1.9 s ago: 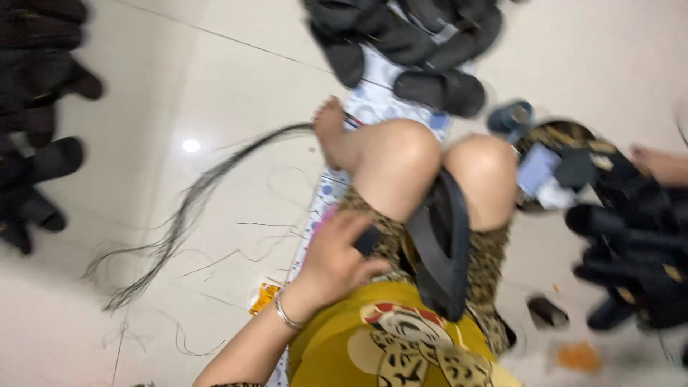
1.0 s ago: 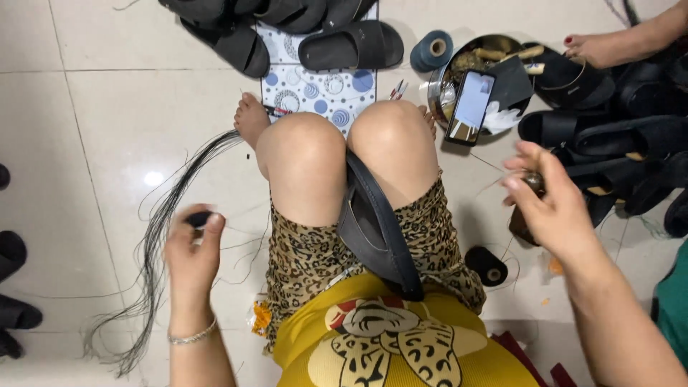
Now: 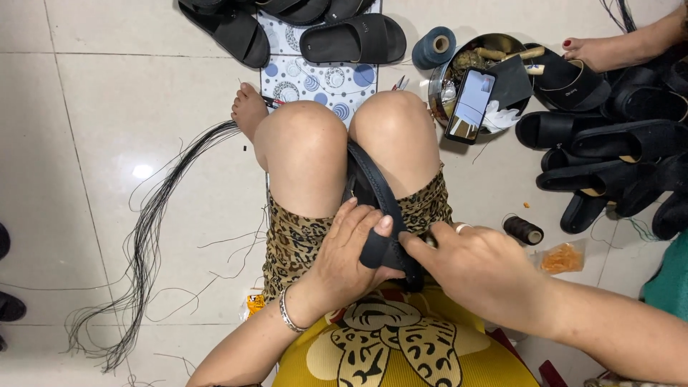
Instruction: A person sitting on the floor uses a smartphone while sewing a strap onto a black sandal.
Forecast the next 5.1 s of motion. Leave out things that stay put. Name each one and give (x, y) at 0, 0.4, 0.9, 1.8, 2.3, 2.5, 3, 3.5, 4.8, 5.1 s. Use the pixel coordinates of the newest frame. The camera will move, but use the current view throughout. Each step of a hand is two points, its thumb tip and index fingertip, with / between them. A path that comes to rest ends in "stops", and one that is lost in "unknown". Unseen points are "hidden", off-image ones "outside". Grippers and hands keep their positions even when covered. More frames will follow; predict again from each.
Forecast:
stitching awl: (430, 241) (411, 244) (399, 240) (428, 248) (459, 238) (471, 234) (445, 215) hidden hidden hidden
black sewing thread strand: hidden hidden hidden (328, 246) (363, 225) (378, 217) (415, 195) hidden hidden hidden
left hand: (411, 271)/(385, 221) (352, 262)/(334, 243) (366, 255)/(355, 252) (316, 256)/(316, 240) (317, 264)/(310, 258) (364, 319)/(351, 320) (360, 300)/(325, 315) (232, 240)/(192, 223) (394, 271)/(361, 219) (342, 297)/(345, 288)
right hand: (445, 254)/(418, 243) (409, 252)/(406, 232) (398, 248)/(404, 233) (435, 236)/(429, 234) unknown

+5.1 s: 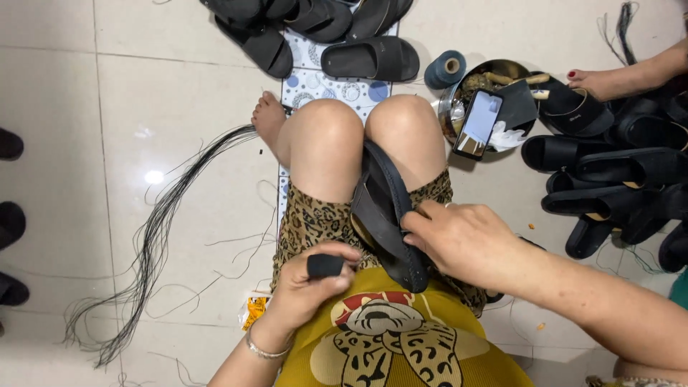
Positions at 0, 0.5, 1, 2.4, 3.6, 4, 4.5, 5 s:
stitching awl: hidden (513, 219) (445, 234) (460, 210) hidden (405, 227) (425, 239) (447, 251)
black sewing thread strand: hidden (472, 215) (338, 232) (421, 207) hidden hidden hidden (337, 225)
left hand: (348, 276)/(352, 268) (356, 241)/(348, 236) (322, 242)/(320, 227) (297, 239)/(277, 253) (405, 254)/(374, 193) (346, 268)/(352, 263) (369, 248)/(359, 246) (325, 241)/(320, 220)
right hand: (409, 240)/(419, 228) (515, 244)/(489, 222) (446, 238)/(431, 226) (452, 176)/(448, 215) (416, 228)/(416, 231) (405, 233)/(412, 220) (495, 242)/(441, 207) (441, 258)/(443, 258)

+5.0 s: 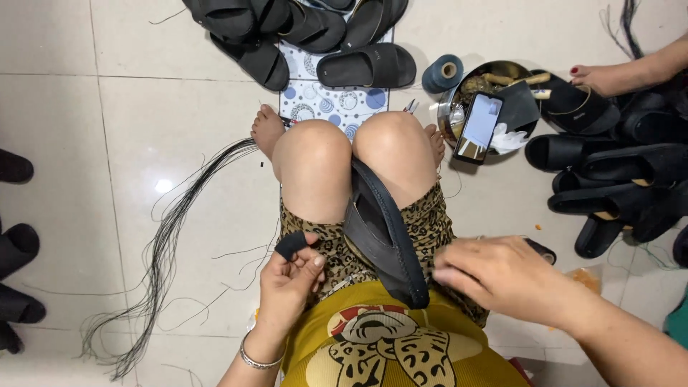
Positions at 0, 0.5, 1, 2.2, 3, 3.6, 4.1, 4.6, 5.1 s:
stitching awl: (443, 271) (454, 252) (464, 234) (460, 220) (439, 249) (416, 241) (408, 240) (471, 248) (444, 239)
black sewing thread strand: (333, 245) hidden hidden (314, 171) hidden hidden (373, 240) (445, 248) (424, 245)
left hand: (322, 261)/(316, 240) (253, 246)/(255, 240) (369, 332)/(374, 321) (188, 213)/(197, 219) (379, 285)/(386, 261) (377, 261)/(358, 272) (369, 244)/(375, 241) (356, 251)/(364, 255) (398, 252)/(374, 253)
right hand: (437, 279)/(440, 278) (571, 153)/(580, 147) (440, 235)/(429, 206) (455, 235)/(430, 193) (462, 259)/(412, 240) (416, 252)/(415, 233) (414, 247)/(411, 229) (494, 268)/(452, 230) (429, 242)/(429, 259)

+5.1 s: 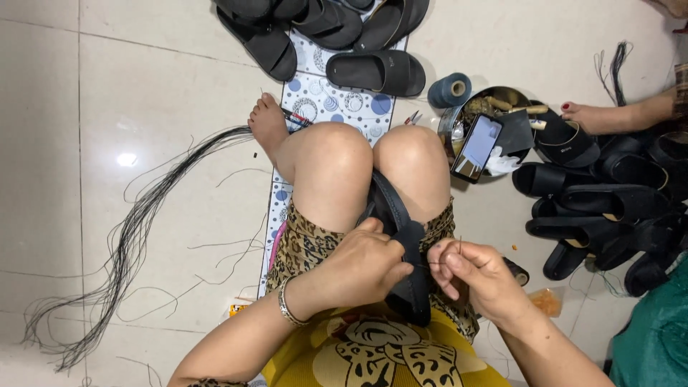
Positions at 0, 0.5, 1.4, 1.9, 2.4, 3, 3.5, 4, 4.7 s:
stitching awl: (460, 260) (460, 285) (543, 228) (458, 261) (476, 246) (452, 267) (452, 261) (428, 255) (446, 261)
black sewing thread strand: (439, 263) (438, 270) (478, 218) (345, 214) (434, 230) hidden hidden hidden hidden
left hand: (410, 268)/(386, 267) (408, 268)/(386, 270) (345, 248)/(351, 233) (276, 195)/(303, 202) (282, 189)/(264, 188) (274, 232)/(254, 228) (383, 291)/(397, 267) (399, 289)/(384, 284) (398, 268)/(381, 281)
right hand: (445, 261)/(442, 278) (450, 281)/(434, 289) (506, 222)/(509, 220) (436, 260)/(424, 251) (463, 229)/(455, 253) (459, 278)/(425, 253) (472, 269)/(424, 251) (428, 269)/(426, 245) (458, 275)/(434, 248)

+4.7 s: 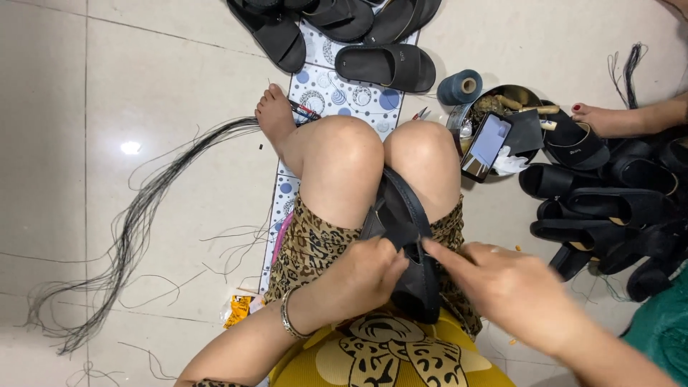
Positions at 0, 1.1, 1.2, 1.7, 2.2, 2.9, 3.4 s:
stitching awl: (451, 258) (564, 219) (554, 226) (488, 269) (489, 258) (445, 255) (427, 248)
black sewing thread strand: hidden (489, 215) (505, 223) (329, 209) (433, 251) hidden hidden
left hand: (403, 264)/(386, 276) (357, 257)/(356, 254) (335, 269)/(311, 283) (218, 138)/(250, 148) (399, 285)/(397, 270) (407, 275)/(372, 244) (415, 273)/(380, 250)
right hand: (463, 273)/(440, 244) (558, 209)/(552, 213) (657, 183)/(654, 190) (455, 267)/(442, 269) (458, 259)/(446, 249) (463, 276)/(432, 246) (427, 260)/(430, 244)

